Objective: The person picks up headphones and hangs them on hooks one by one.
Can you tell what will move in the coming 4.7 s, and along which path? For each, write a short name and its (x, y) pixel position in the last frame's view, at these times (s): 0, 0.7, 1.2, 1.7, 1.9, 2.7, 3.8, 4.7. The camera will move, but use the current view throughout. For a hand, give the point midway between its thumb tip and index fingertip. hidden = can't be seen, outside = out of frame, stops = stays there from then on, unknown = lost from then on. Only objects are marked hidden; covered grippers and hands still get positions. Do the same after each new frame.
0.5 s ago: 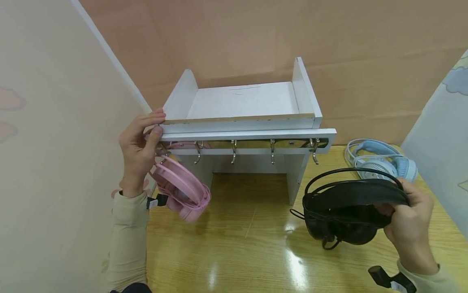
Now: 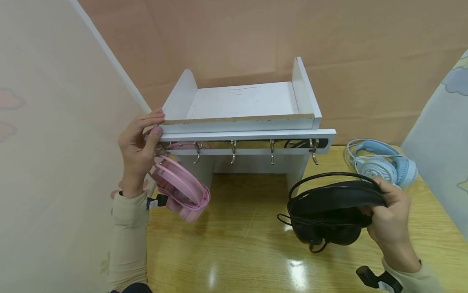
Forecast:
black headphones: hidden (315, 208) (308, 207) (305, 207) (302, 207) (287, 203) (272, 199) (260, 198)

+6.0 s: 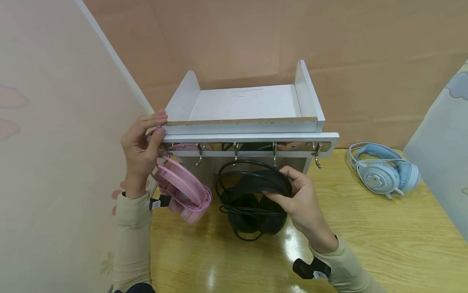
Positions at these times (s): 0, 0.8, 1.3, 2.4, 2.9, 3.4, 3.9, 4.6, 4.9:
black headphones: (254, 199) (248, 196) (245, 193) (241, 187) stops
right hand: (270, 190) (263, 186) (259, 183) (256, 180) (262, 185) (277, 188) (306, 188) (341, 172) (352, 166)

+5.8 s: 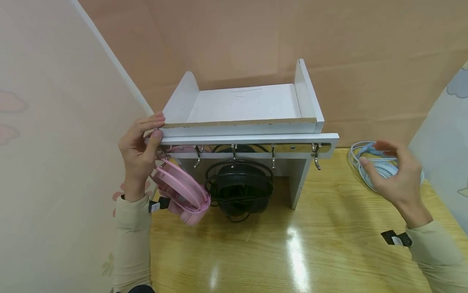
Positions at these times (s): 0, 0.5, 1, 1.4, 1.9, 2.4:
right hand: (378, 150) (380, 142) (393, 133) (395, 130) (402, 126) (407, 123)

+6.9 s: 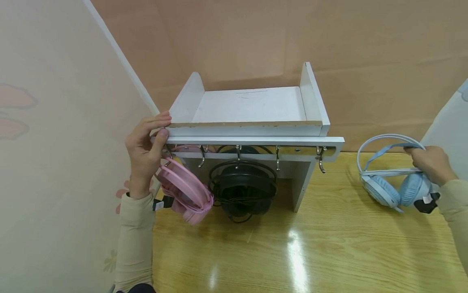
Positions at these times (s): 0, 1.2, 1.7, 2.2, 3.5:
light blue headphones: hidden hidden hidden (403, 177) (407, 186)

